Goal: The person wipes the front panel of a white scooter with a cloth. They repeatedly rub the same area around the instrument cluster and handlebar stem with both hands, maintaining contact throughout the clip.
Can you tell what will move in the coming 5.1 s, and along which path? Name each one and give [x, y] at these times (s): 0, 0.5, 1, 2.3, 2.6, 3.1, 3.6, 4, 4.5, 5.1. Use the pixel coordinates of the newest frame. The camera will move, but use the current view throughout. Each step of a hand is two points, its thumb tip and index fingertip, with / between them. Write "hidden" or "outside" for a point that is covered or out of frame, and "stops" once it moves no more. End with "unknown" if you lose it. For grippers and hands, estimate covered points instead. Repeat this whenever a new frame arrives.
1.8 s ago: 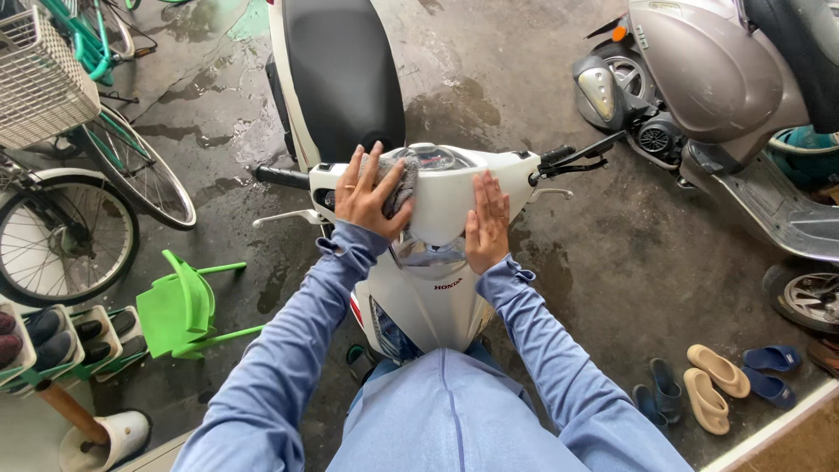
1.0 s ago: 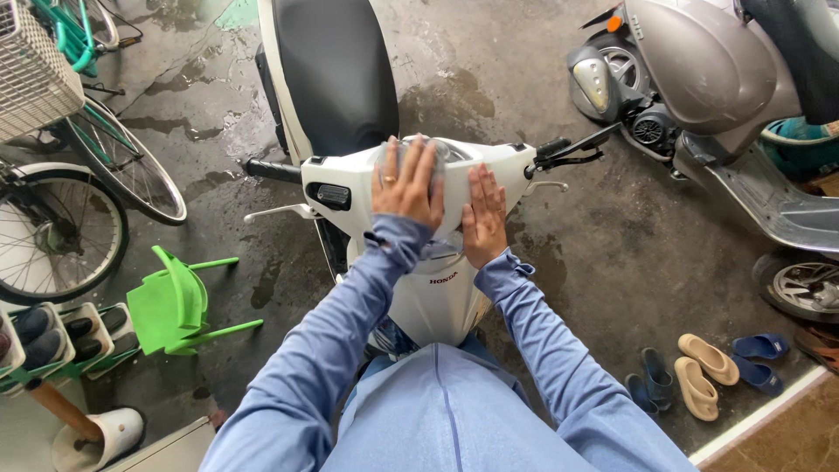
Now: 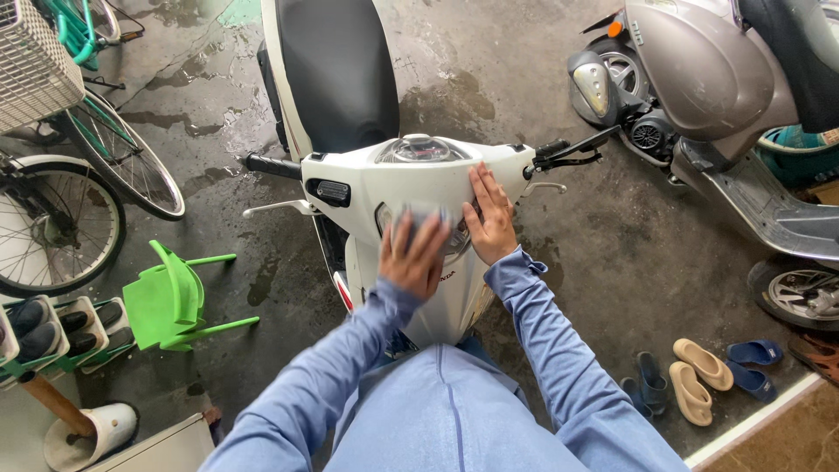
gray cleaning cloth: [418, 228] [416, 189] [416, 176] [420, 172] [420, 207] [339, 179] [325, 172] [321, 173] [315, 165] [406, 203]
left hand: [442, 252]/[453, 223] [442, 210]/[444, 171] [442, 196]/[441, 157] [445, 190]/[439, 148] [443, 229]/[443, 192] [360, 189]/[355, 163] [342, 183]/[340, 161] [339, 180]/[333, 158] [325, 173]/[323, 152] [432, 220]/[434, 185]

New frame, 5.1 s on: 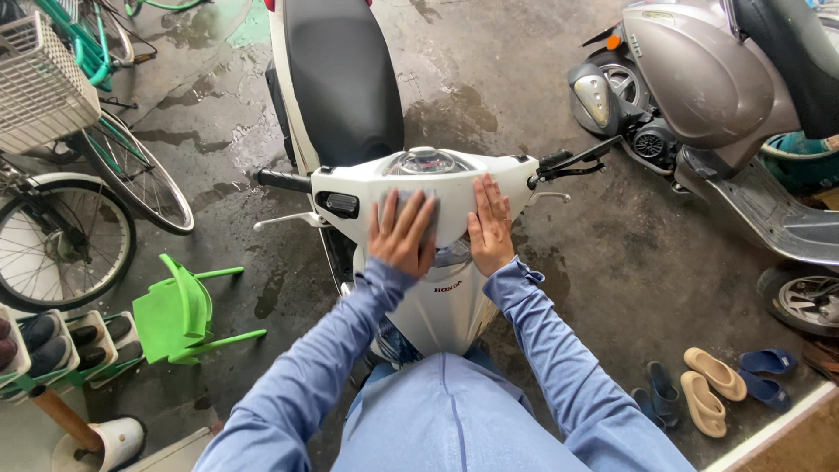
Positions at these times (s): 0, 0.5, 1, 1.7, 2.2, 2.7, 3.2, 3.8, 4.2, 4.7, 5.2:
gray cleaning cloth: [409, 215] [423, 184] [426, 195] [432, 268] [429, 267] [431, 242] [364, 197] [352, 199] [336, 189] [455, 195] [469, 191]
left hand: [435, 232]/[436, 198] [452, 202]/[449, 163] [454, 217]/[457, 181] [437, 295]/[458, 281] [440, 291]/[455, 271] [448, 271]/[460, 237] [383, 204]/[389, 181] [371, 211]/[375, 190] [350, 196]/[356, 175] [490, 216]/[475, 169] [420, 231]/[420, 192]
right hand: [470, 215]/[474, 180] [467, 216]/[474, 182] [467, 217]/[474, 183] [469, 217]/[474, 184] [471, 215]/[476, 180] [470, 216]/[475, 181] [470, 216]/[475, 182] [471, 217]/[476, 182] [469, 216]/[475, 181] [488, 200]/[487, 170] [453, 198]/[460, 165]

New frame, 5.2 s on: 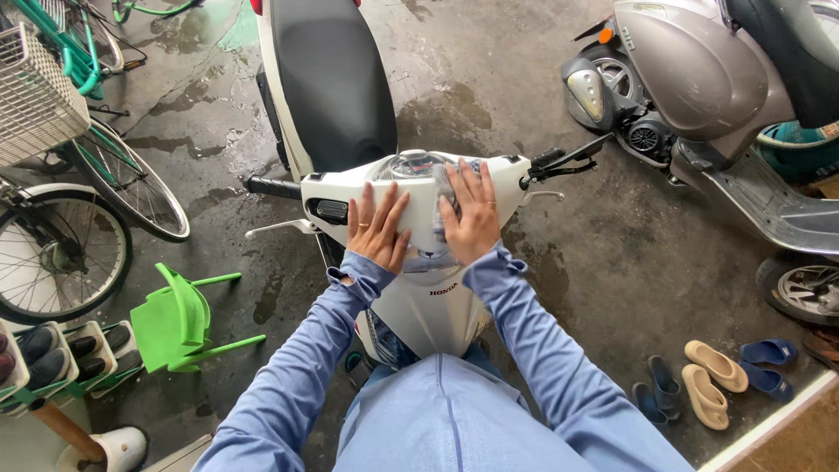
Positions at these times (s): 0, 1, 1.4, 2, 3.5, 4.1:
gray cleaning cloth: [458, 191] [454, 189] [462, 201] [486, 187] [454, 207] [444, 221]
right hand: [442, 199]/[448, 165] [434, 203]/[447, 168] [440, 219]/[450, 181] [472, 199]/[482, 167] [428, 226]/[429, 191] [420, 249]/[421, 215]

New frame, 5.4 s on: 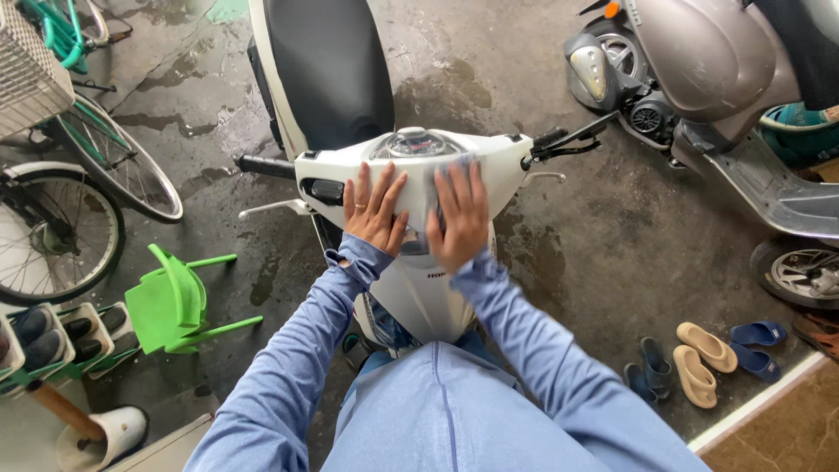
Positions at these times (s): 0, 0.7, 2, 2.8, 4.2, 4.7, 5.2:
gray cleaning cloth: [452, 184] [449, 251] [455, 202] [501, 182] [449, 191] [450, 163] [447, 196]
right hand: [432, 210]/[434, 171] [422, 277]/[435, 245] [429, 230]/[437, 193] [491, 185]/[512, 162] [426, 215]/[422, 179] [432, 181]/[433, 146] [419, 223]/[419, 186]

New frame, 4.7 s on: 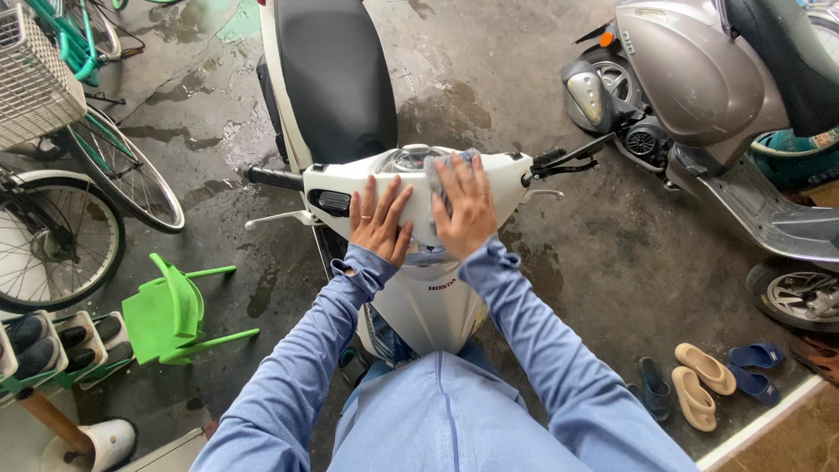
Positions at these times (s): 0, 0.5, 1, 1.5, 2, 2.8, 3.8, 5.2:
gray cleaning cloth: [451, 178] [448, 210] [450, 189] [455, 172] [450, 180] [447, 268] [470, 189] [496, 186]
right hand: [433, 195]/[435, 162] [420, 235]/[422, 200] [424, 210]/[425, 174] [437, 186]/[441, 153] [433, 196]/[436, 161] [424, 294]/[428, 269] [449, 205]/[457, 169] [477, 193]/[489, 161]

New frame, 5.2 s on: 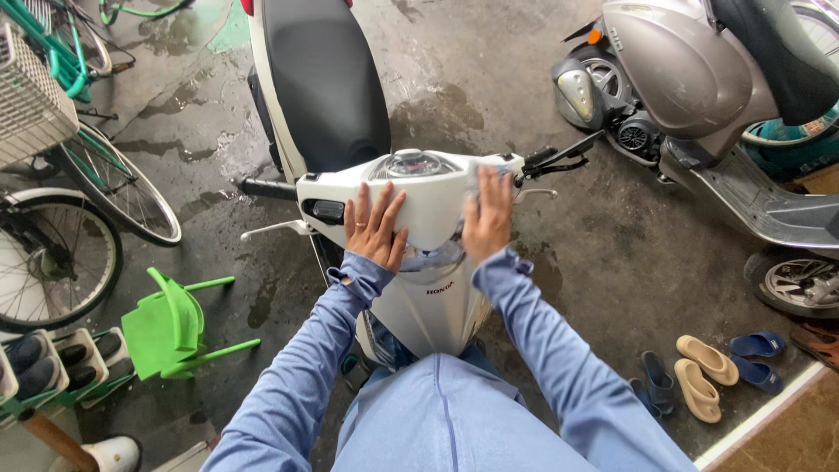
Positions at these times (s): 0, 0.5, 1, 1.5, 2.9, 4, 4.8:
gray cleaning cloth: [488, 187] [444, 193] [443, 185] [442, 207] [438, 236] [442, 236] [481, 186]
right hand: [469, 195]/[479, 163] [424, 217]/[421, 181] [421, 210]/[420, 172] [418, 233]/[415, 198] [423, 261]/[421, 232] [425, 263]/[423, 232] [470, 198]/[481, 165]

